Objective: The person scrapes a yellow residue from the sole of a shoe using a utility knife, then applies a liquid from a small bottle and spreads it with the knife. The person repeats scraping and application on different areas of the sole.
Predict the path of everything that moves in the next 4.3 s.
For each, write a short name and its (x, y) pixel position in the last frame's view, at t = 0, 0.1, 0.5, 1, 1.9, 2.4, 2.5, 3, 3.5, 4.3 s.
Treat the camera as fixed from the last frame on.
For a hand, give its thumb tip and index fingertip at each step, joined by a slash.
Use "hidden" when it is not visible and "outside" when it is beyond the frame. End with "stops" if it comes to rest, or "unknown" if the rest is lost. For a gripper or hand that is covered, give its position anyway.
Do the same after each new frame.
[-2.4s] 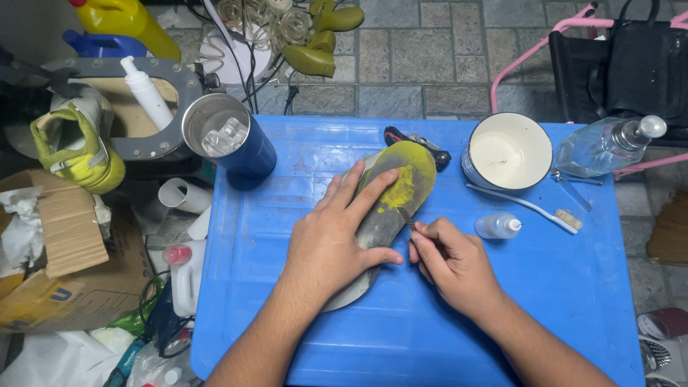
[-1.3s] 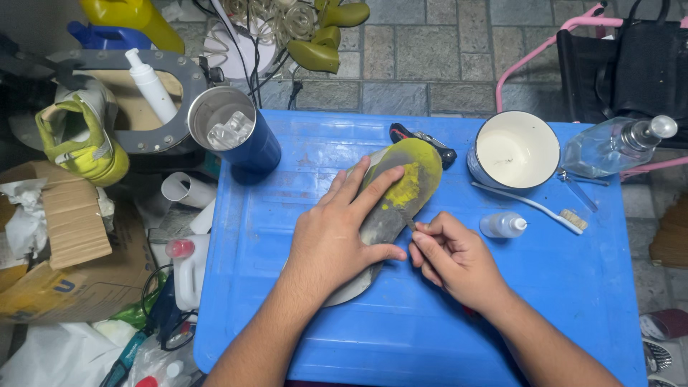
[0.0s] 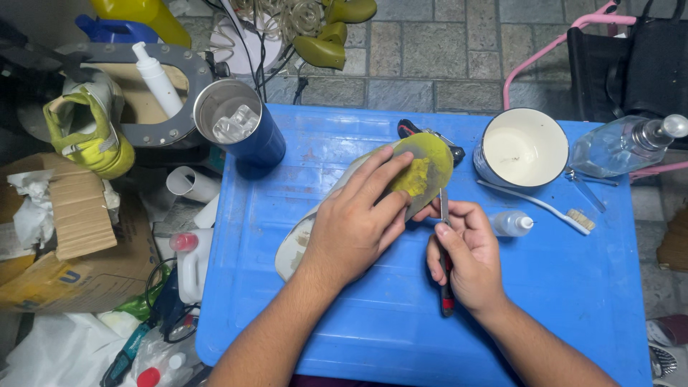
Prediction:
shoe with worn grey and yellow sole: (363, 210) (364, 209) (373, 209) (374, 210) (371, 216) (392, 246) (387, 249) stops
slim red and black utility knife: (445, 253) (445, 252) (447, 251) (446, 250) (444, 222) (443, 205) stops
left hand: (404, 215)/(401, 201) (405, 211)/(403, 195) (394, 217)/(403, 193) (413, 217)/(421, 200) (371, 203)/(372, 163) (358, 260)/(347, 230) (341, 248)/(330, 232) (381, 233)/(374, 225) (375, 232)/(370, 219) (385, 228)/(376, 213)
right hand: (443, 225)/(437, 208) (444, 225)/(435, 207) (443, 228)/(435, 202) (441, 232)/(435, 203) (435, 240)/(448, 192) (404, 269)/(412, 202) (403, 275)/(407, 207) (405, 282)/(405, 213) (398, 284)/(396, 217) (404, 281)/(400, 214)

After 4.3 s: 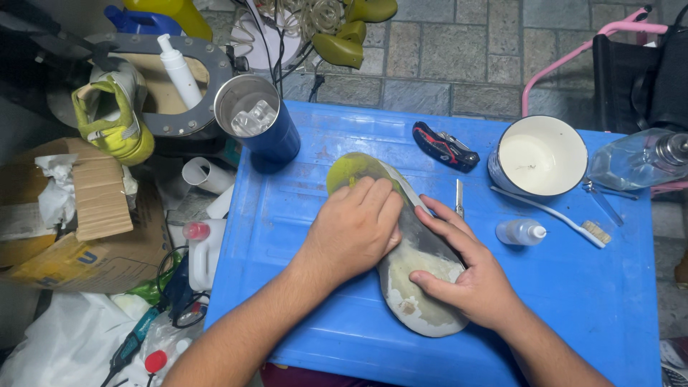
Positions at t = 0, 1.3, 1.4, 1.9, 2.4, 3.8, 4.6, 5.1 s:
left hand: (399, 225)/(392, 210) (396, 219)/(386, 212) (395, 218)/(384, 210) (385, 224)/(393, 201) (397, 217)/(389, 206) (401, 229)/(405, 181) (405, 222)/(388, 170) (394, 223)/(385, 174)
right hand: (416, 280)/(415, 213) (413, 279)/(414, 213) (413, 279)/(415, 214) (414, 277)/(415, 213) (414, 278)/(415, 212) (426, 260)/(426, 208) (419, 277)/(410, 235) (510, 259)/(568, 213)

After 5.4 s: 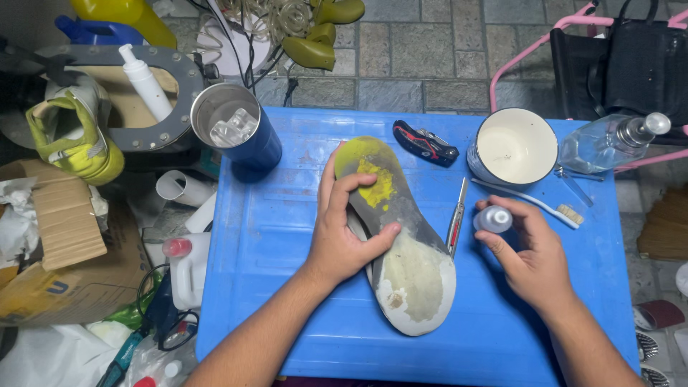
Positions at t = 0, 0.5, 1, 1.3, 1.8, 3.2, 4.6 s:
small clear squeeze bottle with white nozzle: (492, 220) (444, 204) (447, 202) (447, 201) (457, 196) (460, 209) (459, 223)
left hand: (395, 229)/(371, 179) (405, 249)/(374, 173) (366, 201)/(376, 175) stops
right hand: (478, 237)/(491, 202) (445, 218)/(446, 191) (439, 218)/(440, 191) (434, 217)/(437, 190) (444, 215)/(448, 187) (451, 229)/(447, 200) (447, 243)/(445, 213)

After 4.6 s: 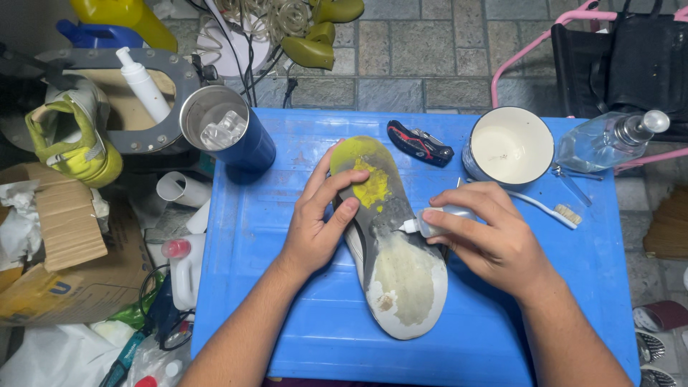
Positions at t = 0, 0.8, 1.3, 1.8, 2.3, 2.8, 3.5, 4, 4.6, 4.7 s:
slim red and black utility knife: (446, 234) (446, 234) (446, 234) (451, 237) (469, 230) (440, 205) (437, 214) (438, 208) stops
small clear squeeze bottle with white nozzle: (440, 221) (486, 209) (545, 225) stops
left hand: (356, 201)/(364, 173) (373, 219)/(363, 172) (402, 279)/(373, 167) (391, 276)/(377, 171) (386, 280)/(375, 170) (384, 282)/(370, 164) stops
right hand: (436, 241)/(432, 211) (470, 229)/(495, 187) (521, 237)/(581, 192) (435, 239)/(462, 224) (457, 235)/(469, 225) (444, 215)/(434, 192) (434, 221)/(439, 204) stops

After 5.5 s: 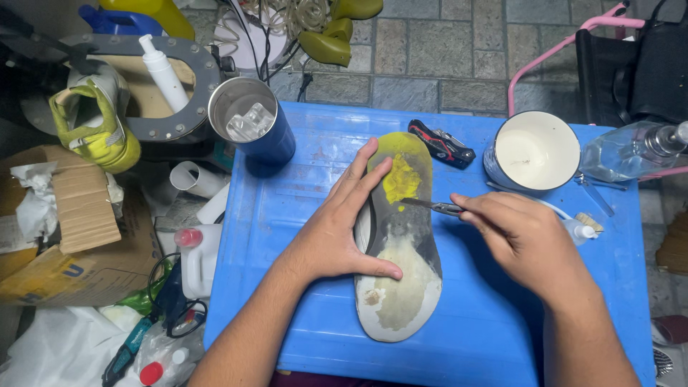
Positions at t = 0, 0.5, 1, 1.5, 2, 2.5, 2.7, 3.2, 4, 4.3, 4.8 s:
right hand: (465, 222)/(460, 200) (477, 214)/(466, 196) (467, 216)/(467, 204) (473, 217)/(470, 206) (471, 218)/(469, 206) (467, 217)/(463, 204) (475, 221)/(471, 207) (466, 220)/(464, 206) (476, 219)/(471, 206) (476, 218)/(471, 207) (478, 220)/(475, 210)

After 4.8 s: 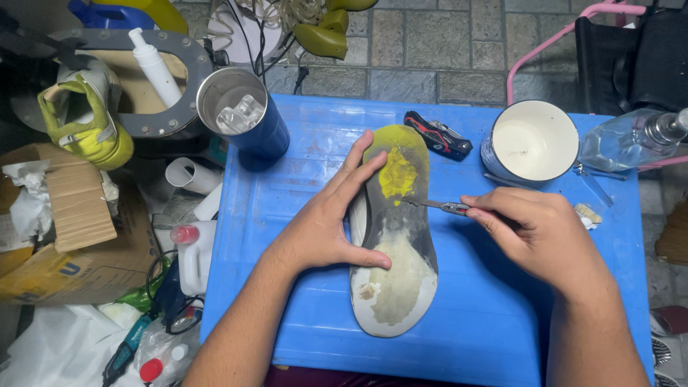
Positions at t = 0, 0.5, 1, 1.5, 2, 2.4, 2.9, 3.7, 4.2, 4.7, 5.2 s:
right hand: (474, 214)/(471, 204) (467, 213)/(465, 199) (465, 213)/(464, 201) (473, 206)/(469, 192) (461, 206)/(466, 200) (466, 207)/(472, 202) (465, 208)/(474, 204) (465, 206)/(469, 202) (473, 208)/(477, 202) (470, 207)/(479, 204) (463, 212)/(471, 208)

